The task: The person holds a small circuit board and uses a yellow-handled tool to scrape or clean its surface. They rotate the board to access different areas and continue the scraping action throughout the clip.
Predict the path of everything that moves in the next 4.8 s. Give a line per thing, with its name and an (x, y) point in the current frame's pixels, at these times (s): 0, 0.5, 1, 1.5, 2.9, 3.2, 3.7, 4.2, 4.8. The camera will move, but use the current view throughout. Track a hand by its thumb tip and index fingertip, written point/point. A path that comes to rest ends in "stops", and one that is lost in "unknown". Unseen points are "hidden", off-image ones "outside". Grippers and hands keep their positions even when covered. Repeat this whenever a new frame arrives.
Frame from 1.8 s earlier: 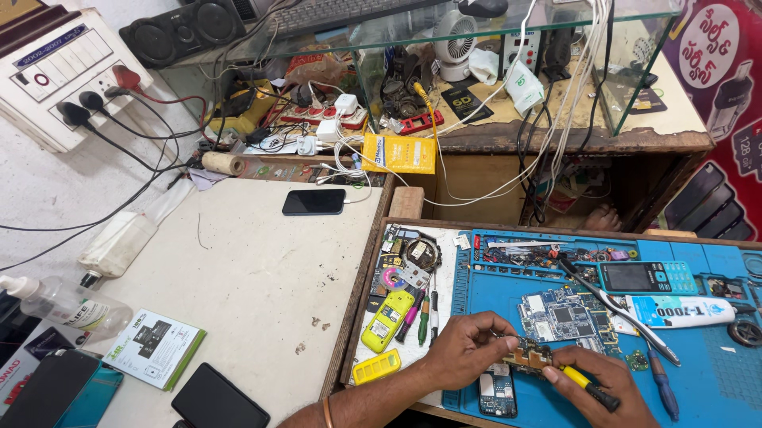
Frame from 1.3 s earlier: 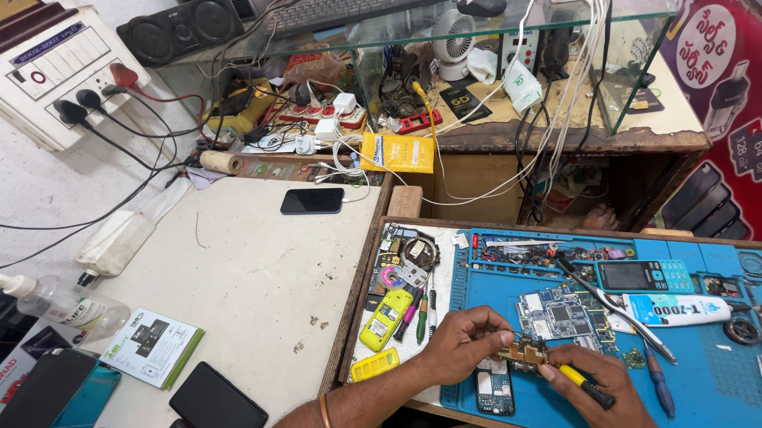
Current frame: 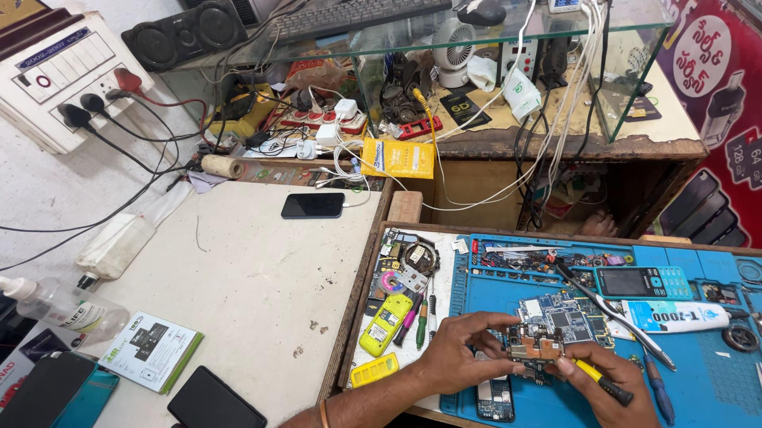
small circuit board with copper shielding: (533, 344) (536, 355) (536, 355) (533, 355) (538, 358) stops
left hand: (514, 371)/(517, 320) (511, 374)/(519, 330) (512, 375)/(519, 331) (510, 373)/(518, 328) (516, 376)/(527, 332) (517, 381)/(525, 332) (520, 381)/(527, 335) (520, 380)/(530, 342) (521, 382)/(533, 347)
right hand: (564, 362)/(560, 358) (558, 383)/(562, 333) (559, 384)/(562, 338) (558, 382)/(559, 349) (571, 360)/(565, 353) (575, 372)/(567, 362) (574, 370)/(568, 362) (569, 368)/(565, 361) (570, 364)/(564, 360)

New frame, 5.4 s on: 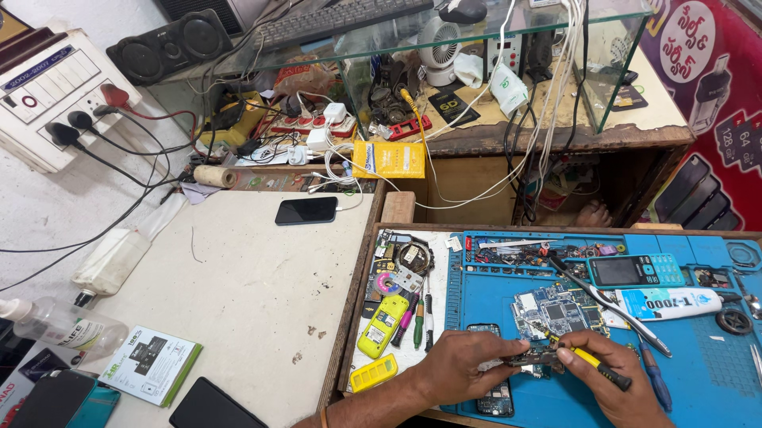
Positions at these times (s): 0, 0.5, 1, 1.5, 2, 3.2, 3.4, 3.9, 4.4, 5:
small circuit board with copper shielding: (533, 355) (532, 354) (530, 340) (533, 347) (538, 359) (539, 362) (539, 362) (517, 314) (532, 345) (542, 348)
yellow-handled screwdriver: (589, 359) (588, 359) (584, 361) (588, 367) (590, 374) (587, 377) (587, 377) (596, 362) (592, 361) (597, 356)
left hand: (516, 375)/(527, 344) (514, 374)/(524, 340) (510, 370)/(510, 316) (511, 371)/(514, 321) (514, 380)/(523, 330) (511, 383)/(524, 331) (511, 380)/(523, 330) (500, 345)/(497, 291) (508, 365)/(516, 316) (511, 355)/(518, 333)
right hand: (566, 355)/(561, 348) (564, 356)/(559, 347) (560, 363)/(559, 345) (558, 373)/(565, 356) (565, 385)/(561, 372) (568, 387)/(563, 353) (573, 387)/(566, 357) (573, 363)/(561, 348) (569, 358)/(561, 347) (572, 353)/(562, 348)

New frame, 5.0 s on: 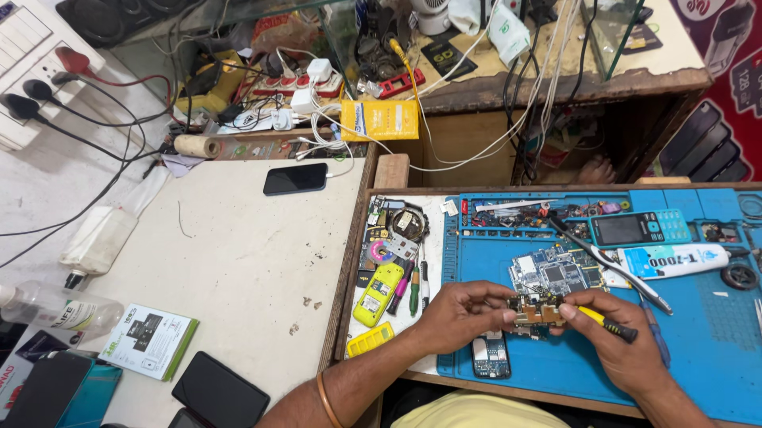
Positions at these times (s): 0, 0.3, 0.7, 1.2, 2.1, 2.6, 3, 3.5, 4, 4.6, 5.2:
small circuit board with copper shielding: (538, 311) (531, 316) (534, 315) (543, 309) (525, 321) (523, 316) (527, 312) (529, 307) (523, 309) (517, 312) (514, 308)
yellow-handled screwdriver: (594, 316) (591, 322) (590, 320) (605, 320) (574, 332) (573, 335) (576, 330) (581, 328) (569, 345) (566, 348) (573, 345)
left hand: (507, 320)/(514, 297) (503, 305)/(511, 299) (510, 310)/(518, 305) (512, 310)/(516, 305) (509, 309)/(508, 306) (510, 306)/(510, 303) (513, 308)/(511, 306) (511, 307)/(514, 298) (494, 300)/(513, 266) (496, 290)/(517, 269) (491, 284)/(510, 270)
right hand: (569, 315)/(558, 310) (565, 320)/(554, 318) (563, 317)/(554, 314) (574, 312)/(567, 310) (548, 335)/(545, 331) (546, 337)/(548, 339) (550, 330)/(545, 337) (552, 327)/(548, 328) (548, 332)/(546, 319) (546, 339)/(540, 322) (546, 332)/(550, 319)

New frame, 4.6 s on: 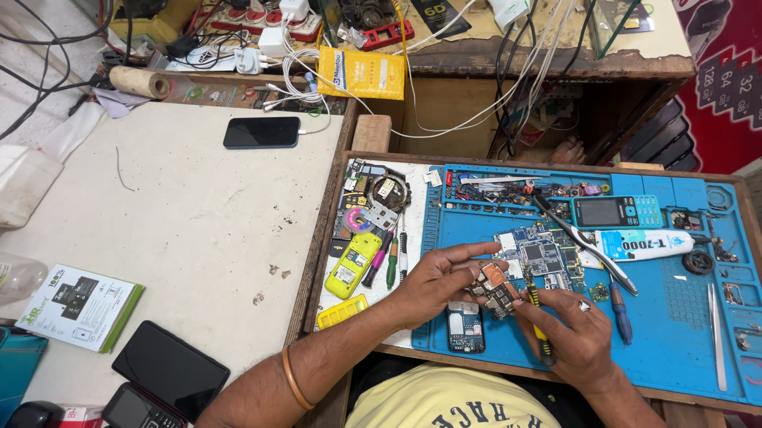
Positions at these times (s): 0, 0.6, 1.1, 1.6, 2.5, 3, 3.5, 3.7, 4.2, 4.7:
small circuit board with copper shielding: (495, 289) (492, 285) (492, 286) (490, 286) (498, 291) (506, 276) stops
yellow-handled screwdriver: (539, 326) (547, 323) (548, 319) (541, 317) (537, 315) (559, 301) (572, 295) (558, 299) stops
left hand: (478, 267)/(499, 246) (473, 260)/(491, 247) (473, 263)/(491, 251) (474, 265)/(493, 256) (480, 273)/(495, 261) (476, 269)/(480, 270) stops
right hand: (519, 315)/(518, 300) (521, 309)/(527, 297) (522, 308)/(529, 296) (514, 314)/(520, 294) (518, 311)/(516, 286) (542, 293)/(540, 279) (520, 304)/(557, 259) (509, 310)/(536, 264) stops

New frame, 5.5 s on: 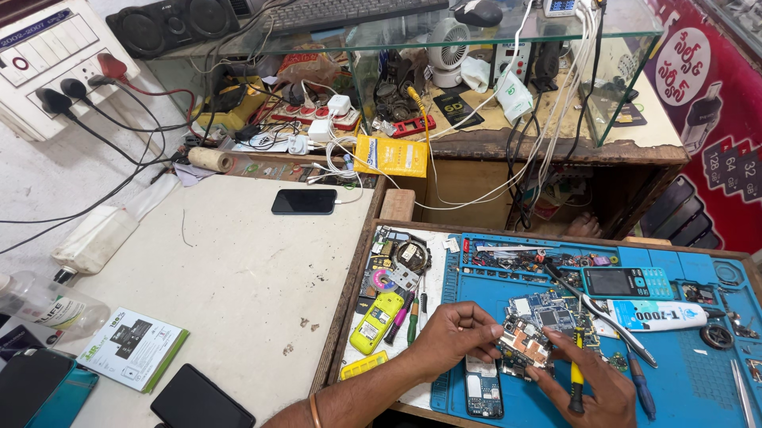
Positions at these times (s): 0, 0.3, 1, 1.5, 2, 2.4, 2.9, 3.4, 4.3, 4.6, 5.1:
small circuit board with copper shielding: (524, 345) (523, 345) (525, 344) (525, 350) (528, 349) (541, 361) (535, 355) stops
yellow-handled screwdriver: (577, 371) (578, 371) (581, 372) (580, 380) (598, 361) (608, 360) (598, 359) (596, 364) (598, 364) (599, 360) (591, 358)
left hand: (496, 329)/(495, 331) (495, 329)/(497, 331) (495, 329)/(497, 332) (494, 332)/(500, 335) (497, 337)/(500, 338) (510, 360)/(513, 348) (508, 350)/(512, 347) (508, 346)/(512, 342) (503, 338)/(513, 331) (504, 339)/(516, 329) (505, 349)/(509, 323)
right hand: (535, 373)/(554, 331) (536, 374)/(555, 332) (534, 375)/(559, 333) (536, 377)/(559, 342) (562, 363)/(565, 334) (572, 361)/(573, 340) (562, 368)/(563, 341) (557, 374)/(560, 347) (559, 371)/(561, 345) (562, 366)/(563, 340) (557, 367)/(557, 340)

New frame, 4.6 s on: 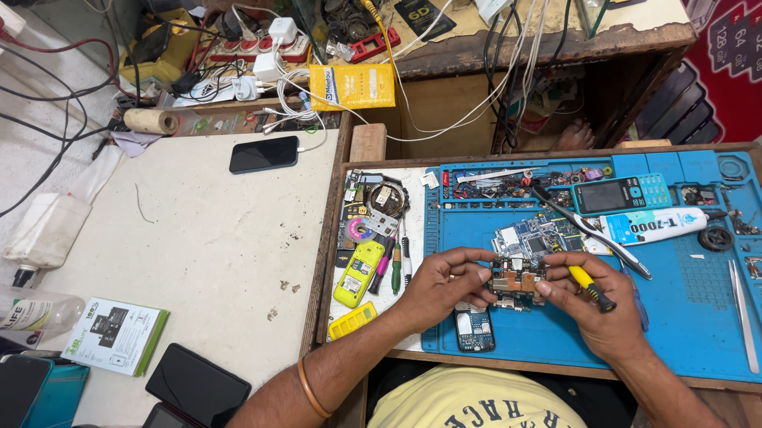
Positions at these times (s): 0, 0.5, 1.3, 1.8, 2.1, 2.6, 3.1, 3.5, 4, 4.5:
yellow-handled screwdriver: (581, 277) (573, 276) (568, 278) stops
left hand: (483, 273)/(495, 260) (485, 282)/(488, 254) (482, 273)/(482, 275) (484, 276)/(485, 273) (485, 278)/(486, 276) (487, 281)/(488, 281) (488, 287)/(489, 282) stops

